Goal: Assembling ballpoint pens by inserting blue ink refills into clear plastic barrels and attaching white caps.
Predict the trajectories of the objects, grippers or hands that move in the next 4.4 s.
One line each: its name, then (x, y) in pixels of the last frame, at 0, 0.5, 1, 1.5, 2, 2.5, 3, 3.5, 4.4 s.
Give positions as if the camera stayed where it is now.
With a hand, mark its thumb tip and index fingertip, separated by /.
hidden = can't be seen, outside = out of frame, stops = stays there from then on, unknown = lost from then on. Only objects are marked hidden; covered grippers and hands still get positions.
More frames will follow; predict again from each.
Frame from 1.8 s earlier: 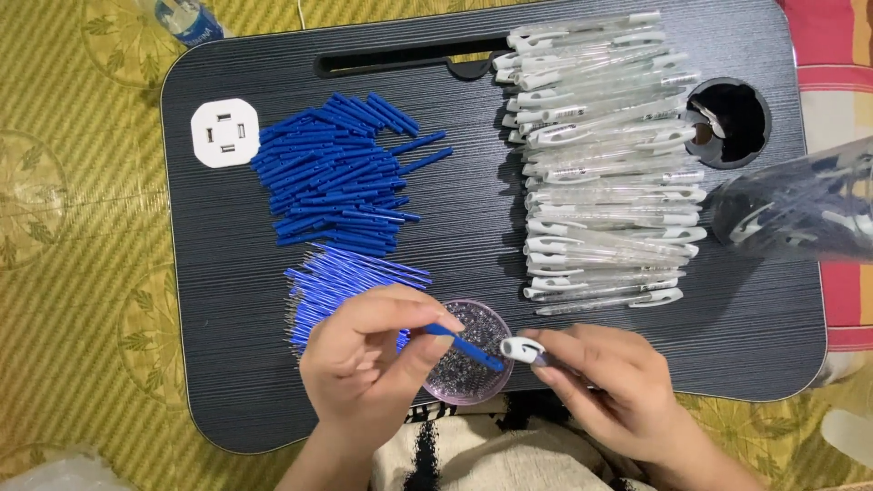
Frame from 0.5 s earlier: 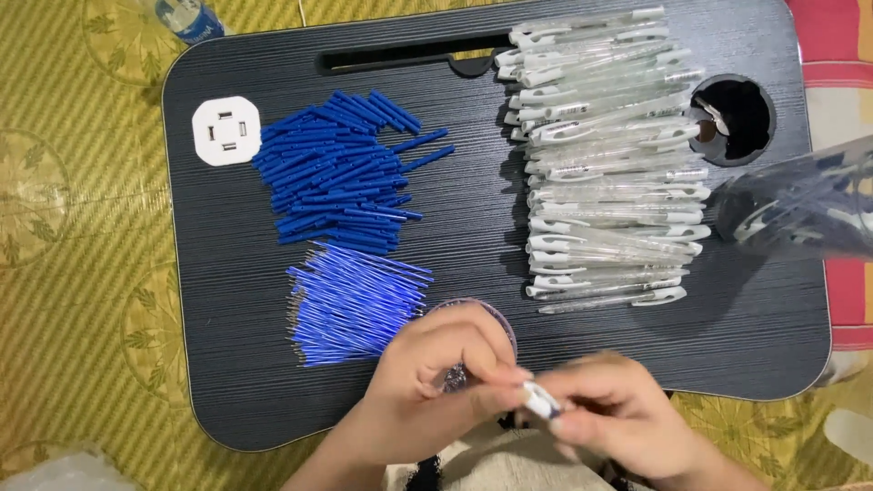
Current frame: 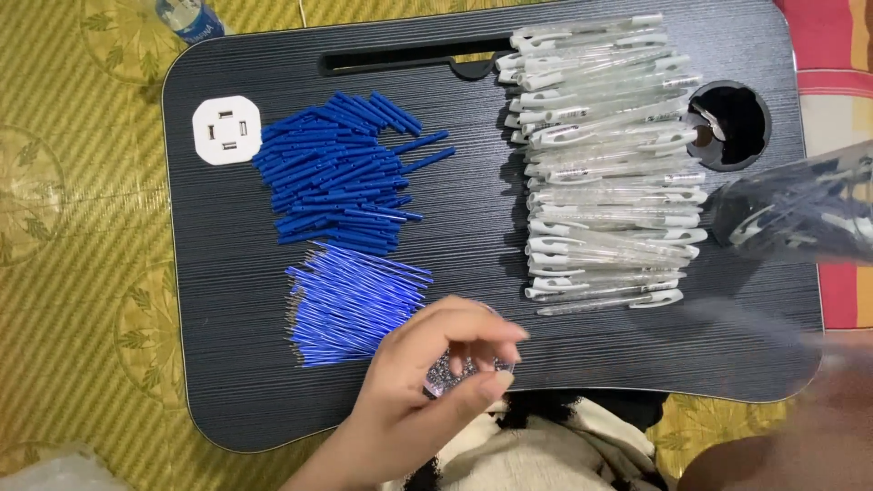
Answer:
clear pen barrel with white clip: (610, 303) (610, 303) (616, 315) (630, 319) (635, 324) (635, 322) (677, 317) (596, 318) (627, 333)
round purple dish of springs: (464, 351) (464, 351) (464, 351) (478, 315) (485, 310) stops
left hand: (507, 383)/(519, 337) (503, 376)/(513, 351) (483, 370)/(491, 356) (499, 386)/(502, 331) (505, 340)/(515, 315) (518, 339)/(530, 326) (523, 344)/(519, 330) (540, 357)/(533, 344) (497, 333)/(496, 298)

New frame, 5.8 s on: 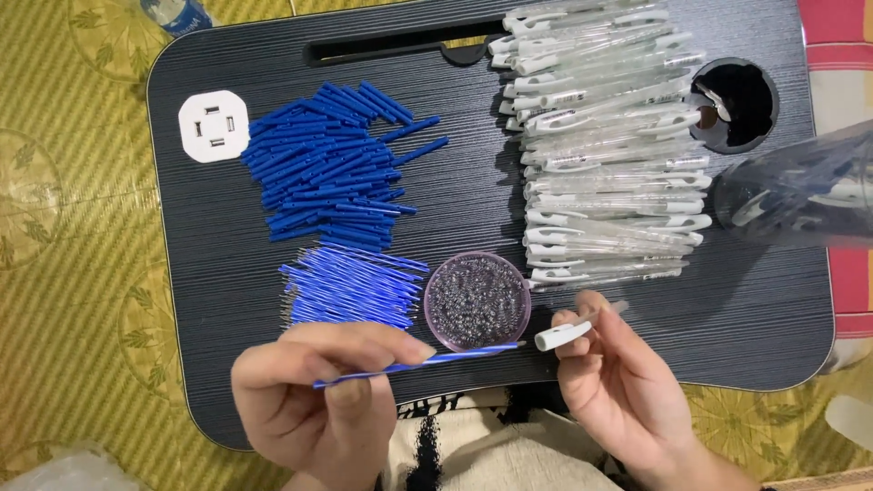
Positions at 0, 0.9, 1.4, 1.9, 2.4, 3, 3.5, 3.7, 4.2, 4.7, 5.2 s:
clear pen barrel with white clip: (581, 325) (618, 337) (614, 331) (584, 331) (576, 327) (589, 319) (587, 331) (564, 361) (549, 385) (595, 358) (592, 380)
short dark blue pen plunger: hidden hidden (379, 219) (417, 293) (460, 329) (517, 334) (492, 345) (489, 345) (480, 343) (470, 341) (466, 339)
left hand: (348, 383)/(317, 373) (400, 259)/(399, 241) (391, 233)/(387, 219) (404, 276)/(386, 260) (418, 300)/(416, 288) (511, 339)/(514, 337) (492, 332)/(505, 316) (465, 313)/(489, 293) (462, 369)/(518, 280) (494, 341)/(505, 329) (491, 337)/(493, 331)
right hand: (608, 315)/(592, 313) (632, 311)/(612, 309) (626, 310)/(612, 308) (606, 310)/(594, 308) (603, 313)/(589, 310) (618, 310)/(606, 312) (606, 327)/(605, 328) (574, 374)/(588, 361) (558, 387)/(550, 379) (606, 377)/(614, 357) (610, 401)/(604, 386)

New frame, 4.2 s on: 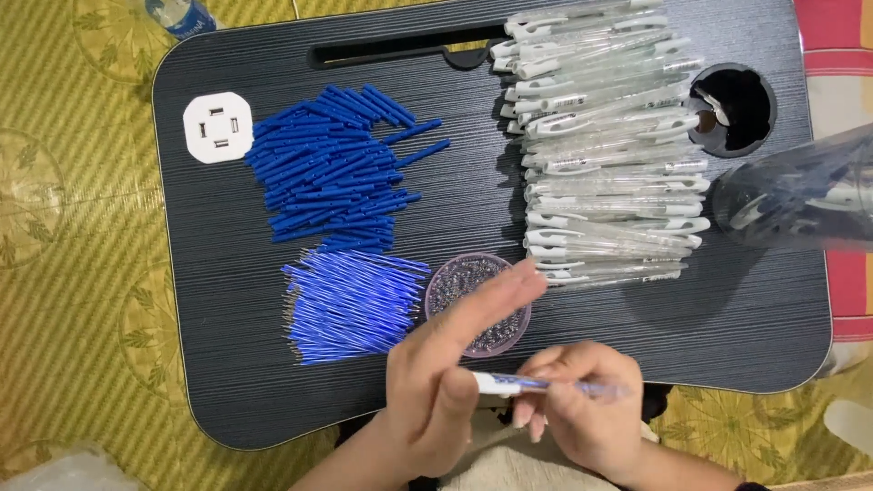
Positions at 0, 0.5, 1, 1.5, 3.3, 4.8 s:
clear pen barrel with white clip: (548, 386) (594, 360) (591, 381) (592, 364) hidden hidden
clear pen barrel with white clip: hidden hidden hidden hidden (601, 282) (630, 317)
short dark blue pen plunger: (480, 344) (470, 342) (466, 341) (480, 380) hidden hidden
left hand: (462, 367)/(517, 281) (494, 342)/(505, 330) (491, 338)/(493, 332) (498, 391)/(518, 364) (443, 318)/(464, 306) (515, 300)/(514, 293)
right hand: (557, 388)/(549, 381) (605, 378)/(612, 359) (608, 403)/(603, 388) (659, 358)/(608, 353) (816, 285)/(830, 276) (627, 320)/(627, 308)

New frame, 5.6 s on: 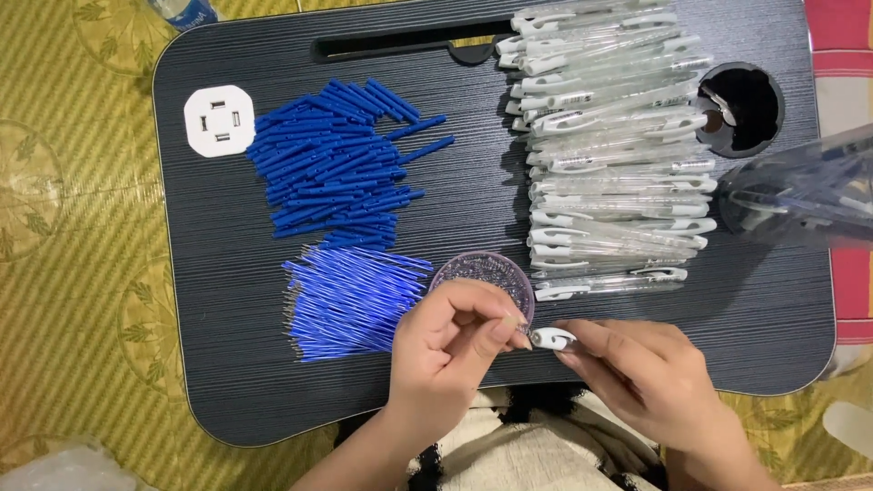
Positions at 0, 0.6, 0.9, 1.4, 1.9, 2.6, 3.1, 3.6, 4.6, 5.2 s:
clear pen barrel with white clip: (576, 346) (629, 336) (660, 342) (630, 347) (555, 353) (551, 362) (597, 357) (596, 357) (543, 377) (557, 367)
short dark blue pen plunger: hidden hidden hidden hidden hidden hidden hidden (366, 239) (508, 339) hidden
thin blue ink refill: hidden hidden hidden (397, 269) (388, 348) (550, 375) hidden hidden hidden hidden
left hand: (511, 329)/(502, 316) (423, 284)/(420, 267) (411, 279)/(409, 256) (407, 272)/(404, 261) (338, 366)/(288, 350) (433, 378)/(389, 344) (368, 254)/(382, 214) (368, 249)/(372, 236) (507, 343)/(488, 332) (555, 365)/(542, 359)
right hand: (565, 357)/(568, 330) (606, 343)/(604, 334) (630, 347)/(628, 332) (595, 352)/(589, 334) (546, 366)/(535, 327) (545, 368)/(537, 334) (563, 359)/(572, 338) (563, 358)/(569, 336) (560, 403)/(528, 392) (545, 386)/(549, 340)

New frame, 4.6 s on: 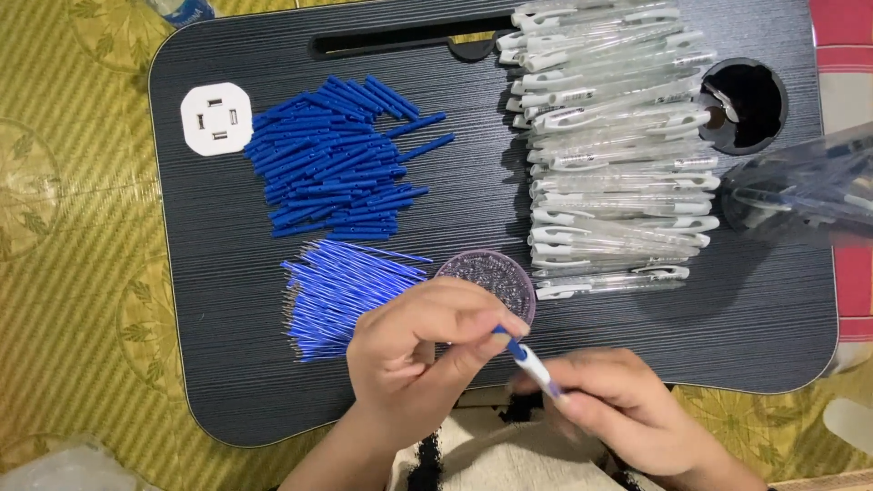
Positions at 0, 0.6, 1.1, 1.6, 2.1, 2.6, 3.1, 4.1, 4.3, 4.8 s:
clear pen barrel with white clip: (544, 381) (560, 370) hidden hidden hidden hidden hidden hidden hidden hidden
clear pen barrel with white clip: (606, 284) (606, 284) (606, 284) (606, 284) (600, 292) (605, 295) (600, 291) (598, 311) (595, 310) (588, 310)
left hand: (507, 345)/(488, 334) (556, 367)/(543, 361) (511, 347)/(510, 328) (502, 340)/(500, 322) (474, 300)/(474, 283) (481, 290)/(493, 259) (496, 311)/(501, 296) (396, 267)/(391, 244) (389, 270)/(389, 248) (383, 269)/(379, 264)
right hand: (561, 404)/(529, 393) (546, 387)/(550, 340) unknown

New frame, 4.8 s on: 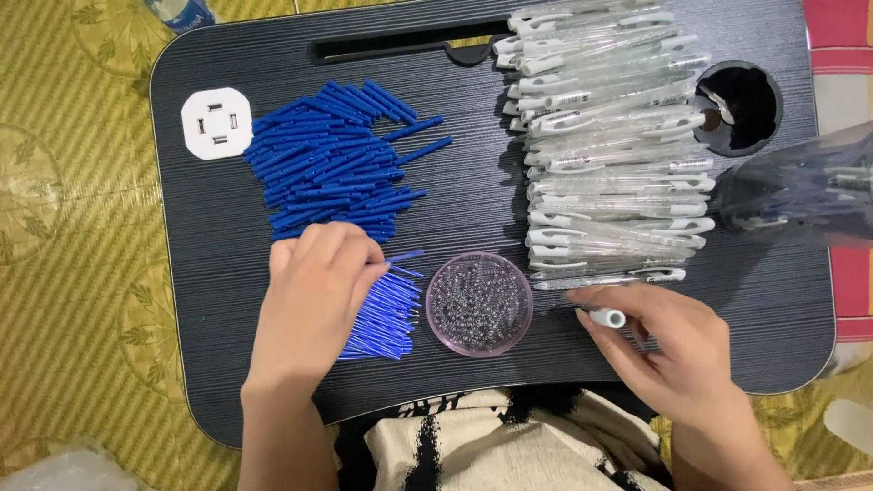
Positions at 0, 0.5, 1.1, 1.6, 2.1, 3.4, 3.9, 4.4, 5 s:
clear pen barrel with white clip: (589, 310) (533, 339) (571, 339) (584, 335) (541, 349) (557, 344) hidden hidden hidden
clear pen barrel with white clip: (608, 280) (608, 280) (608, 280) (608, 280) (608, 280) (608, 280) (608, 280) (608, 280) (629, 300)
short dark blue pen plunger: hidden hidden hidden (368, 234) (482, 324) (488, 341) hidden hidden hidden
thin blue ink refill: (375, 263) (386, 289) (582, 351) hidden hidden hidden hidden hidden hidden
left hand: (383, 269)/(380, 264) (399, 289)/(369, 266) (459, 305)/(442, 241) (387, 245)/(385, 243) (469, 307)/(464, 287) (522, 361)/(492, 359) (513, 368)/(505, 346) (496, 348)/(491, 340) (457, 314)/(451, 307)
right hand: (589, 319)/(592, 304) (528, 351)/(529, 332) (551, 345)/(556, 322) (563, 341)/(569, 319) (536, 360)/(534, 340) (557, 346)/(564, 331) unknown

